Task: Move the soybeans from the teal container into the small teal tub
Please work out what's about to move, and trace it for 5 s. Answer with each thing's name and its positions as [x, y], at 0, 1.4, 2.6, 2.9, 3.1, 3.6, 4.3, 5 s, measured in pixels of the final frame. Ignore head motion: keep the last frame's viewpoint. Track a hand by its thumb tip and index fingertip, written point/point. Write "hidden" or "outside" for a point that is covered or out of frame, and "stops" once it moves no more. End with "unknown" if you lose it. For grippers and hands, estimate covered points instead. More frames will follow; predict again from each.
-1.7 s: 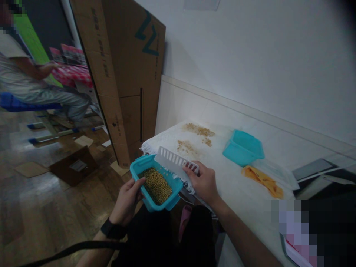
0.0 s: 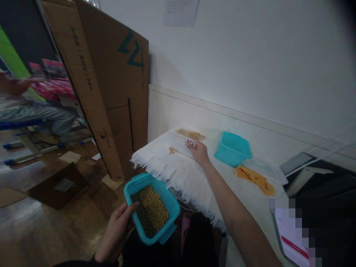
white slotted plastic scraper: [181, 144] [184, 151] [195, 152] [197, 154] [196, 153] [195, 156] [190, 156] [185, 157]
right hand: [187, 144]/[187, 144] [193, 149]/[192, 147] [203, 151]/[204, 149] [206, 153]/[206, 151] [205, 153]/[205, 151] [204, 155]/[203, 152] [200, 156]/[198, 154] [193, 156]/[192, 154]

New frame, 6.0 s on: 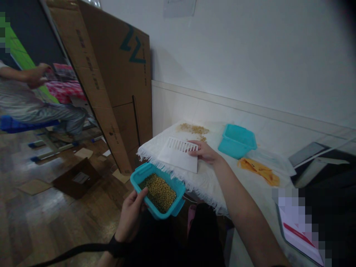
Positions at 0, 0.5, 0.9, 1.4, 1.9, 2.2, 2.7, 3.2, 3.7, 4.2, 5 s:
white slotted plastic scraper: [180, 154] [190, 147] [190, 149] [195, 150] [194, 151] [194, 151] [192, 151] [187, 151] [179, 157] [189, 149] hidden
right hand: [191, 153]/[187, 142] [197, 146]/[198, 138] [199, 148]/[199, 138] [203, 148]/[202, 139] [202, 149]/[201, 139] [202, 149]/[200, 139] [200, 149]/[198, 140] [196, 150]/[195, 140] [190, 155]/[186, 145] [197, 148]/[197, 140] unknown

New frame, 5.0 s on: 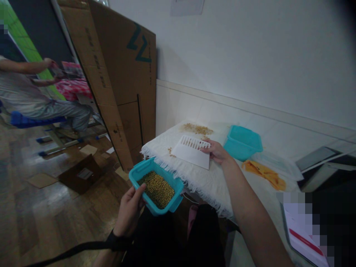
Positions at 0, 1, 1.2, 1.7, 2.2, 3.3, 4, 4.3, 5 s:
teal tub with soybeans: [156, 187] [157, 186] [157, 187] [156, 187] [156, 186] [151, 184] [150, 183] stops
white slotted plastic scraper: hidden [186, 154] [184, 153] [189, 148] [189, 149] [185, 149] [187, 145] [186, 148] [178, 154]
left hand: [147, 186]/[147, 190] [146, 186]/[148, 188] [146, 186]/[147, 190] [147, 186]/[147, 190] [146, 186]/[147, 189] [141, 184]/[142, 187] [139, 183]/[140, 186] [140, 184]/[140, 188] [139, 182]/[140, 184]

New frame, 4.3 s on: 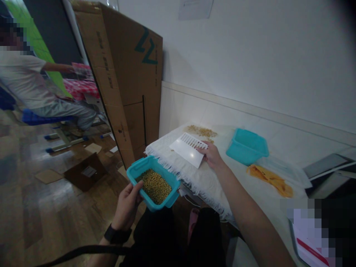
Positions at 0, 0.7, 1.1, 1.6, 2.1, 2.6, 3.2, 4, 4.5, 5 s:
teal tub with soybeans: [154, 183] [153, 182] [153, 182] [154, 188] [162, 193] [164, 194] stops
white slotted plastic scraper: [189, 149] [181, 156] [184, 154] [200, 141] [211, 141] [204, 141] [201, 143] [200, 144] [197, 144] [197, 146]
left hand: [143, 183]/[143, 187] [142, 181]/[143, 184] [142, 182]/[144, 183] [143, 185]/[144, 187] [152, 190]/[151, 189] [154, 190]/[153, 191] stops
right hand: [197, 148]/[198, 143] [192, 155]/[190, 146] [194, 152]/[192, 145] [209, 142]/[210, 137] [218, 141]/[218, 138] [211, 142]/[211, 140] [207, 145]/[206, 141] [209, 145]/[207, 142] [204, 145]/[203, 142] [205, 147]/[203, 144]

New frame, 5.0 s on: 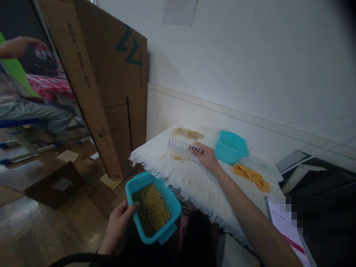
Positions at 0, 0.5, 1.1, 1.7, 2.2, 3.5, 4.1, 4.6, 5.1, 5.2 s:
teal tub with soybeans: [153, 208] [153, 207] [155, 208] [156, 210] [157, 210] [160, 207] stops
white slotted plastic scraper: [185, 150] [196, 152] [198, 158] [200, 162] [201, 168] [200, 173] [199, 178] [199, 169] [194, 165] [193, 166]
left hand: [140, 202]/[140, 202] [142, 203]/[141, 201] [143, 204]/[144, 201] [144, 205]/[144, 203] [144, 204]/[145, 201] [148, 204]/[151, 201] [150, 205]/[151, 203] [148, 204]/[151, 203] [147, 203]/[148, 207] [147, 203]/[149, 205]
right hand: [193, 151]/[191, 148] [205, 154]/[203, 150] [208, 161]/[206, 157] [210, 166]/[208, 162] [212, 171]/[210, 166] [213, 179]/[209, 174] [210, 184]/[205, 180] [210, 177]/[207, 172] [204, 170]/[201, 166] [203, 170]/[200, 166]

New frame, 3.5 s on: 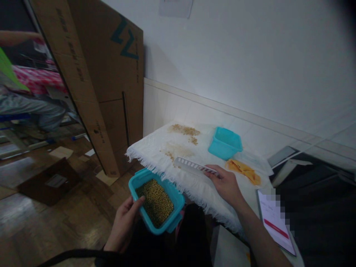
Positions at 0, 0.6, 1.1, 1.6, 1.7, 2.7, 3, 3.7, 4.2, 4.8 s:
teal tub with soybeans: [156, 200] [156, 200] [155, 200] [154, 199] [154, 199] [154, 200] [154, 199] [152, 198] stops
white slotted plastic scraper: [195, 167] [194, 172] [194, 163] [189, 160] [188, 160] [189, 163] [190, 164] [187, 164] [182, 166] [186, 160]
left hand: [144, 197]/[147, 194] [146, 198]/[148, 196] [144, 197]/[147, 196] [143, 196]/[144, 200] [143, 196]/[145, 198] [143, 197]/[145, 196] [142, 197]/[145, 194] [139, 196]/[143, 192] [138, 195]/[140, 197] [137, 195]/[141, 192]
right hand: [207, 172]/[203, 168] [204, 177]/[199, 173] [204, 171]/[201, 167] [199, 164]/[196, 160] [198, 164]/[195, 160] [199, 167]/[196, 163] [200, 169]/[198, 165] [198, 170]/[195, 166] [194, 169]/[191, 166] [196, 166]/[194, 162]

